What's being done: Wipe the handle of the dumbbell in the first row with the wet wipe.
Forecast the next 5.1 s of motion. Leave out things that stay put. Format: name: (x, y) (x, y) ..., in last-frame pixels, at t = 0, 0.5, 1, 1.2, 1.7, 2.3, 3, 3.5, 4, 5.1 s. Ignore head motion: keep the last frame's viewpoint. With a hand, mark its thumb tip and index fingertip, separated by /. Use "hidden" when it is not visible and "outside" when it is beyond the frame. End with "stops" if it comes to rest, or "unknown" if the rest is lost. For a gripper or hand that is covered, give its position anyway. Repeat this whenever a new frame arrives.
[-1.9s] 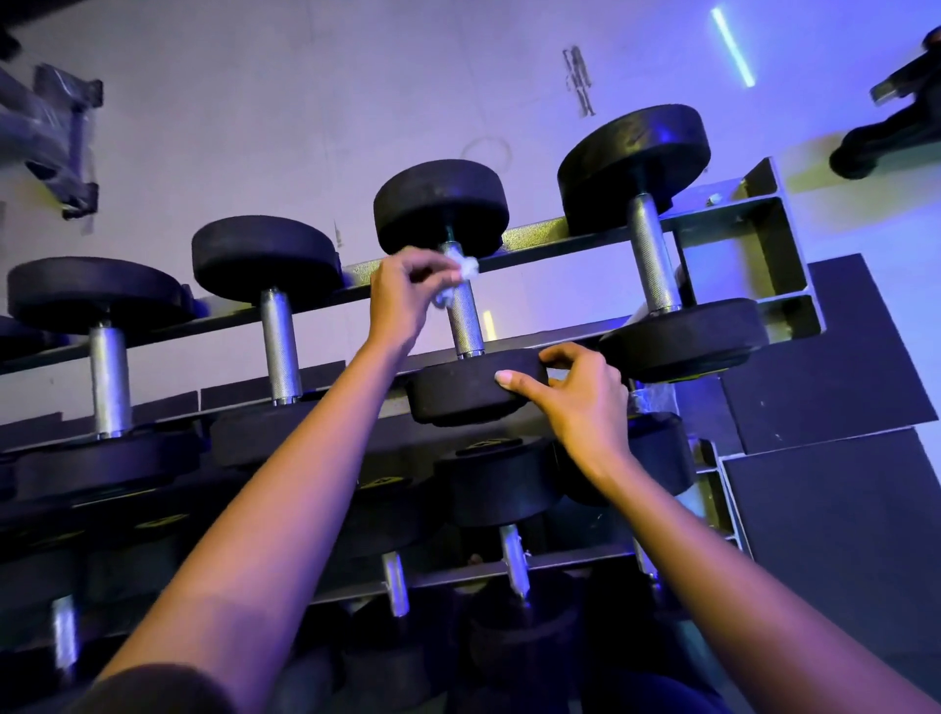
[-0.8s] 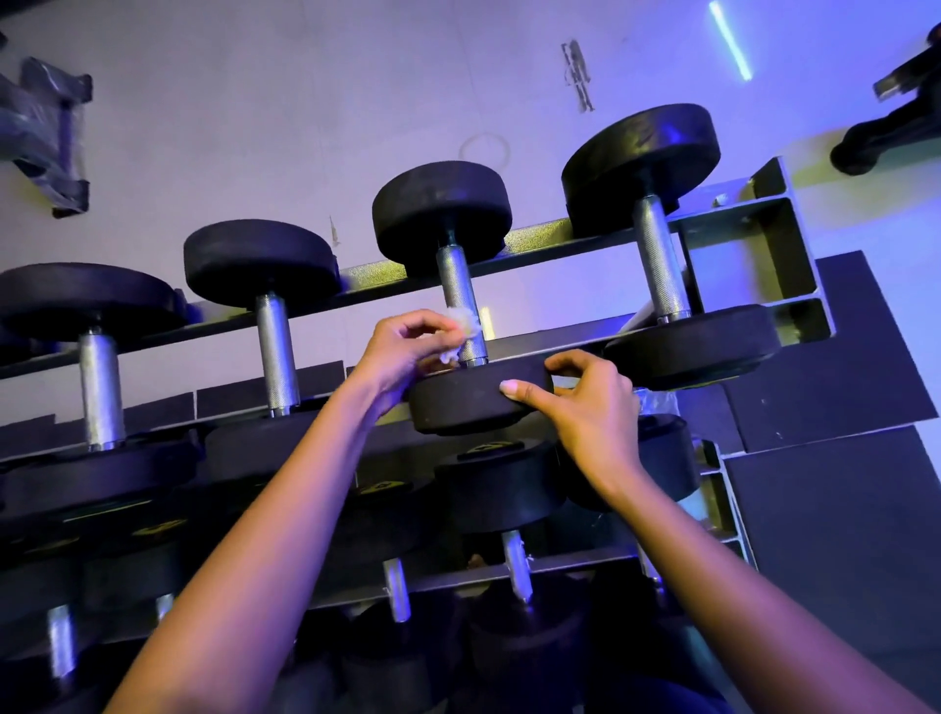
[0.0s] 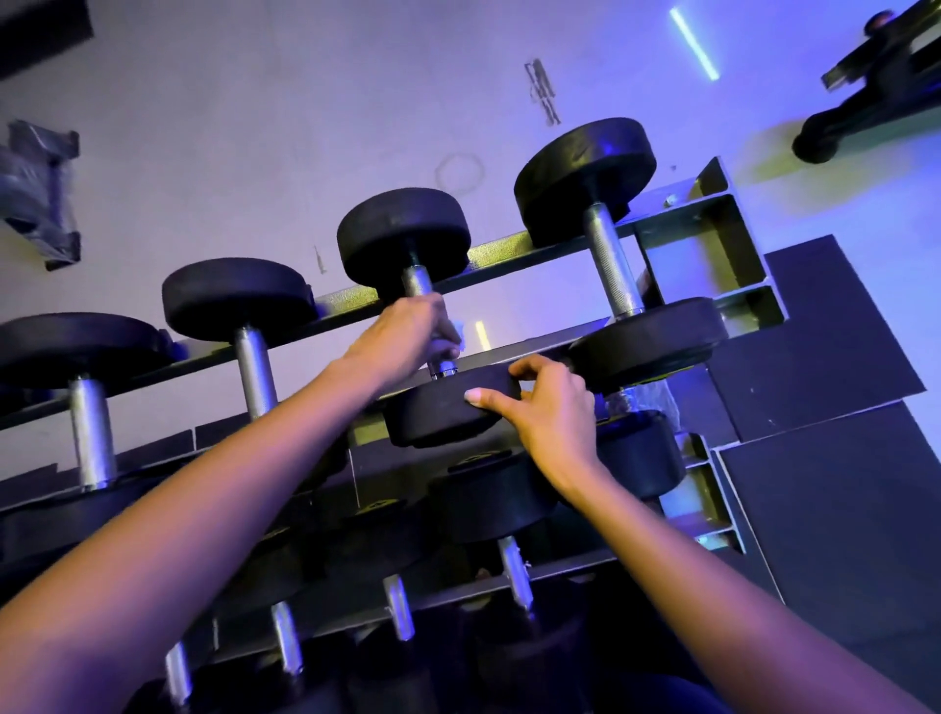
white wet wipe: (453, 336) (431, 287) (418, 323) (419, 323) (414, 307) (450, 313) (665, 277) (622, 262) (650, 290) (602, 312)
left hand: (455, 346)/(456, 344) (435, 299)/(437, 290) (423, 301)/(420, 312) (421, 299)/(427, 307) (397, 279)/(420, 307) (447, 312)/(442, 296) (654, 267)/(654, 257) (618, 259)/(625, 243) (623, 306)/(660, 299) (604, 325)/(599, 304)
right hand: (465, 386)/(511, 365) (465, 384)/(509, 363) (466, 385)/(509, 364) (466, 385)/(508, 366) (468, 386)/(508, 366) (498, 389)/(513, 393) (716, 317)/(705, 330) (692, 297)/(692, 275) (663, 327)/(673, 317) (671, 328)/(691, 312)

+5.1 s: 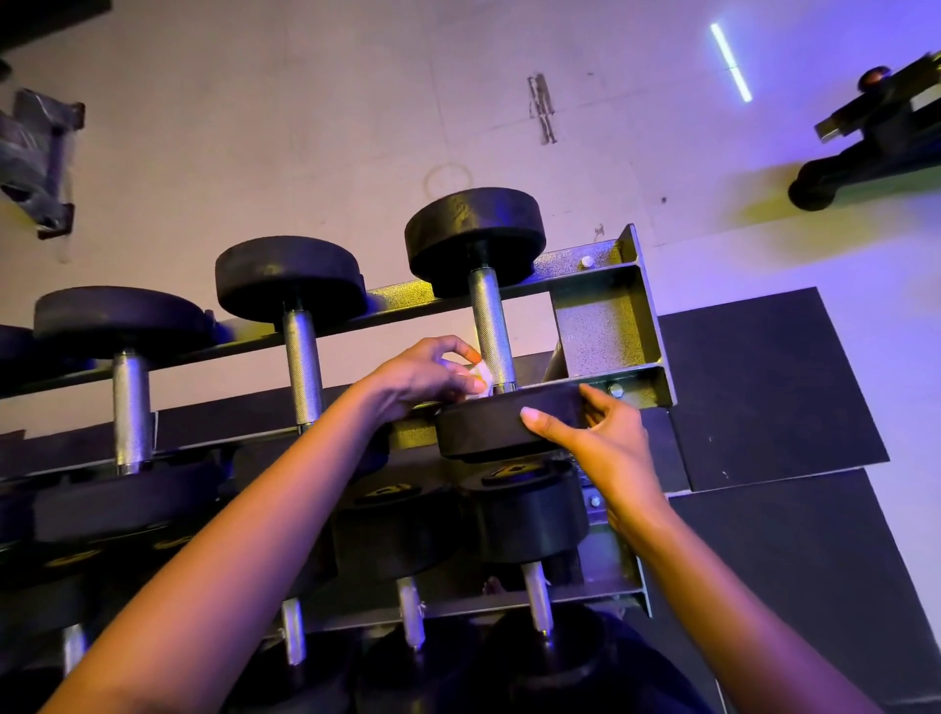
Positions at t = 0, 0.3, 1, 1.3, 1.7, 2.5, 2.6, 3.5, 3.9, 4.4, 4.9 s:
white wet wipe: (481, 378) (475, 380) (482, 293) (499, 278) (465, 271) (502, 270) (496, 275) (491, 361) (505, 360) (512, 362) (519, 363)
left hand: (480, 393)/(480, 370) (475, 396)/(492, 372) (480, 293)/(467, 286) (506, 292)/(502, 285) (466, 287)/(463, 285) (509, 279)/(506, 274) (501, 273)/(492, 272) (492, 372)/(492, 362) (519, 370)/(506, 354) (519, 325)/(505, 323) (533, 369)/(525, 362)
right hand: (517, 417)/(545, 401) (514, 414)/(540, 390) (513, 414)/(542, 389) (509, 412)/(542, 387) (515, 414)/(543, 394) (509, 414)/(537, 398) (512, 413)/(540, 392) (511, 407)/(547, 390) (516, 411)/(571, 380) (522, 405)/(573, 379) (513, 407)/(553, 390)

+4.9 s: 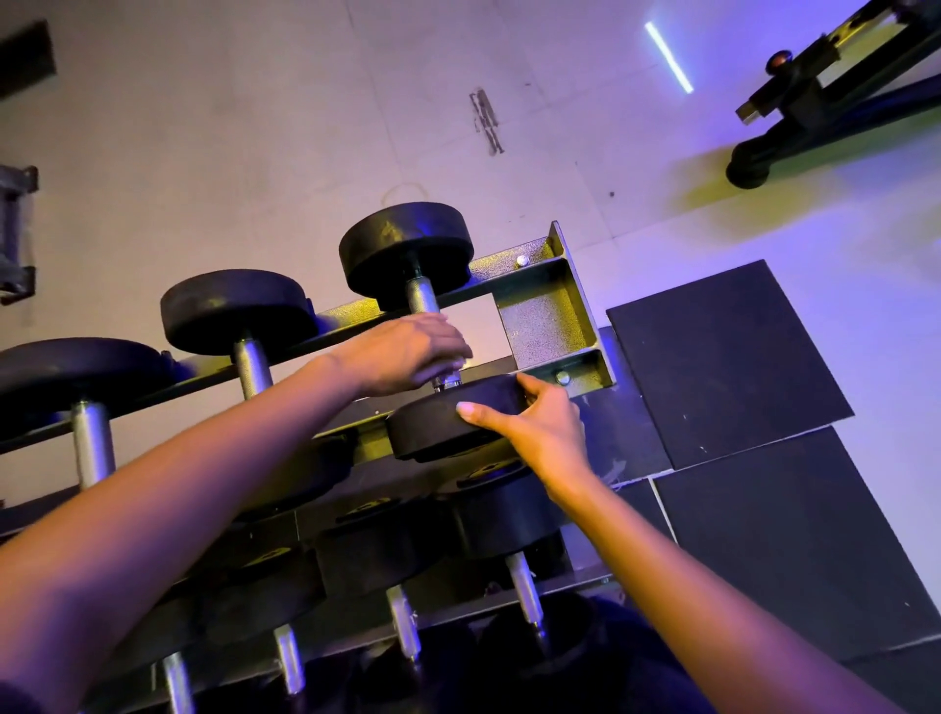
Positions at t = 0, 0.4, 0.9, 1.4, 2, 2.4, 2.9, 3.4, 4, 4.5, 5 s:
white wet wipe: (460, 362) (427, 321) (428, 348) (407, 314) (429, 372) (426, 353) hidden hidden (444, 348) (423, 312) (407, 313)
left hand: (470, 366)/(469, 361) (432, 344)/(454, 332) (428, 349)/(426, 323) (412, 328)/(407, 313) (427, 364)/(426, 354) (422, 351)/(431, 341) (452, 354)/(456, 342) (457, 349)/(456, 347) (430, 356)/(449, 341) (426, 316)/(423, 298) (411, 319)/(405, 309)

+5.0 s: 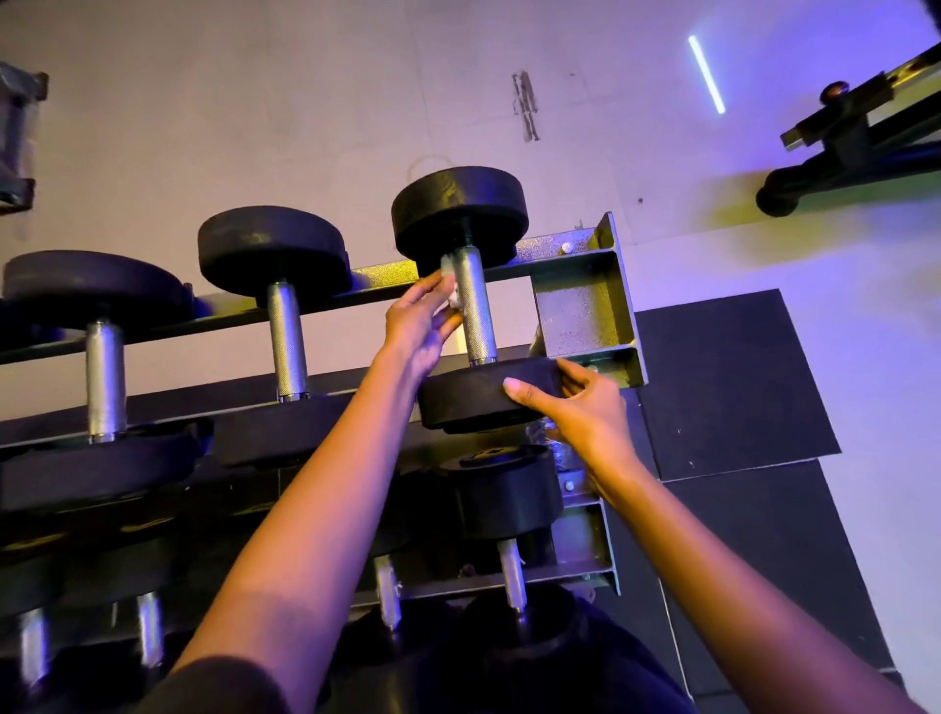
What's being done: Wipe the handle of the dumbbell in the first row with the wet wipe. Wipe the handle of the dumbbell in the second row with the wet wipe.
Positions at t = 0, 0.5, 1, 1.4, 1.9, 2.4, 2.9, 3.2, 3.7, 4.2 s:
white wet wipe: (450, 283) (459, 324) (461, 333) (348, 371) outside outside outside outside outside outside
left hand: (453, 289)/(449, 278) (459, 315)/(472, 305) (469, 348)/(465, 324) (354, 373)/(346, 349) outside outside outside outside outside outside
right hand: (496, 381)/(524, 368) (498, 381)/(533, 359) (485, 381)/(523, 376) (448, 390)/(465, 383) outside outside outside outside outside outside

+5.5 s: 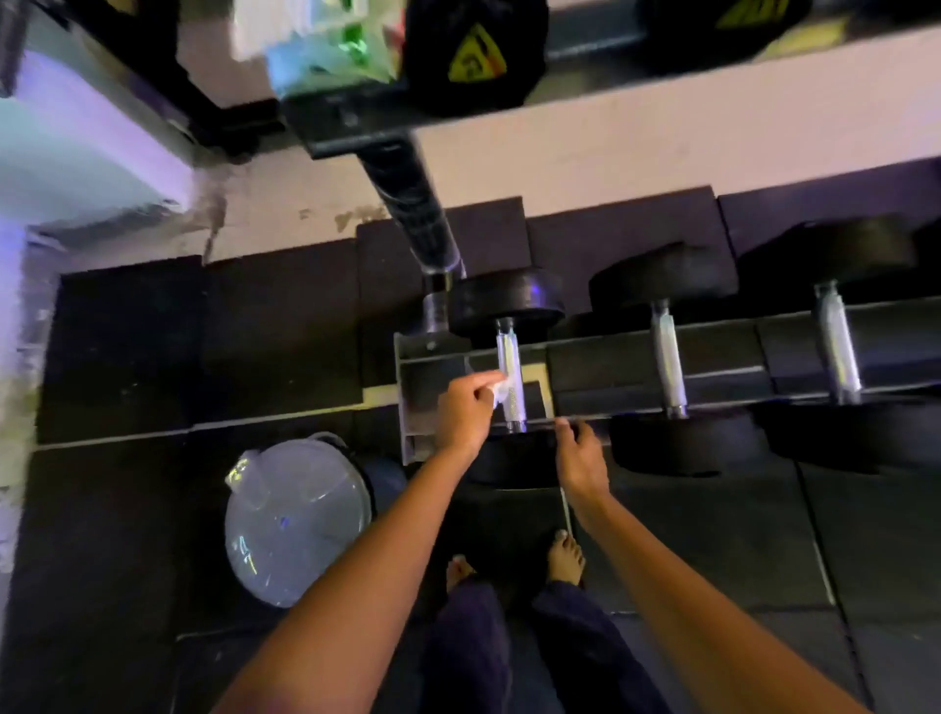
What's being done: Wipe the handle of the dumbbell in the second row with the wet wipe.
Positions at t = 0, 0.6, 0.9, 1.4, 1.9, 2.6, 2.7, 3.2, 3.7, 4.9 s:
white wet wipe: (498, 389) (540, 418) (503, 416) (500, 411) (496, 410) (514, 334) (511, 334) (494, 334) (520, 342) (498, 359)
left hand: (486, 389)/(503, 375) (541, 410)/(546, 404) (490, 421)/(497, 416) (508, 423)/(503, 408) (495, 424)/(497, 405) (520, 351)/(519, 340) (520, 344)/(515, 339) (494, 337)/(493, 333) (532, 354)/(520, 350) (496, 370)/(503, 362)
right hand: (558, 418)/(562, 422) (587, 408)/(577, 418) (590, 399)/(576, 420) stops

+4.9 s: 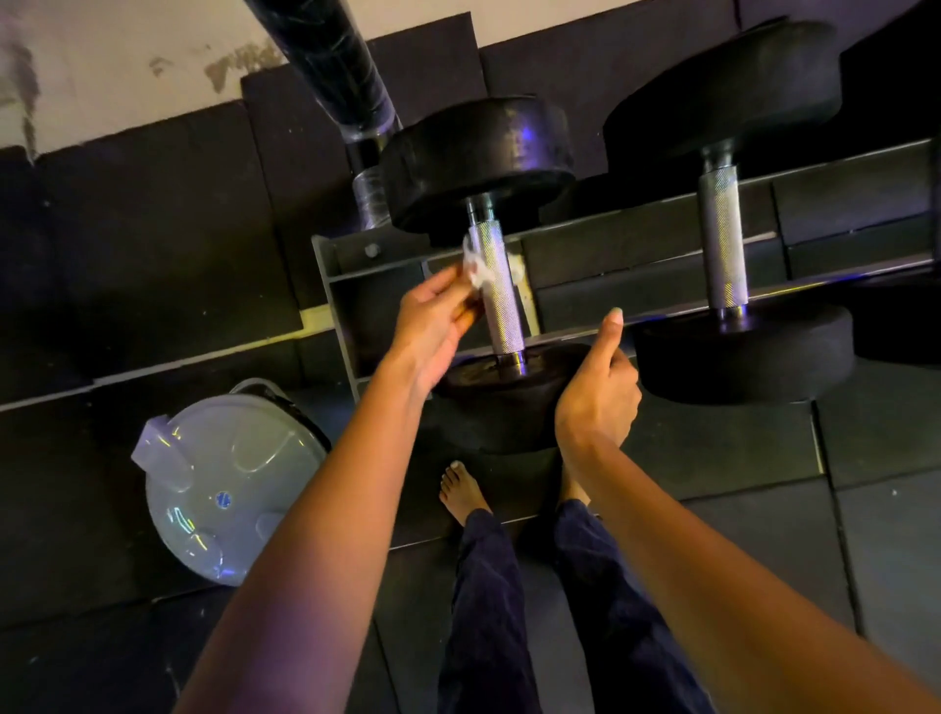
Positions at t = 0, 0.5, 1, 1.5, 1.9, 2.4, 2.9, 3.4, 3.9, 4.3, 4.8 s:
white wet wipe: (476, 265) (523, 348) (512, 259) (509, 320) (478, 264) (482, 280) (511, 312) (513, 332) (483, 279) (475, 263) (527, 337)
left hand: (476, 281)/(485, 269) (541, 342)/(522, 336) (493, 292)/(513, 271) (506, 312)/(499, 308) (482, 275)/(476, 269) (478, 284)/(474, 278) (529, 308)/(513, 294) (518, 331)/(513, 322) (489, 271)/(475, 259) (475, 266)/(465, 247) (533, 330)/(504, 315)
right hand: (625, 315)/(584, 341) (624, 314)/(583, 341) (624, 315)/(583, 340) (624, 313)/(591, 337) (624, 315)/(588, 339) (624, 315)/(591, 339) (626, 314)/(591, 339) (627, 314)/(590, 339) (626, 315)/(590, 339) (624, 317)/(588, 343) (604, 349)/(601, 354)

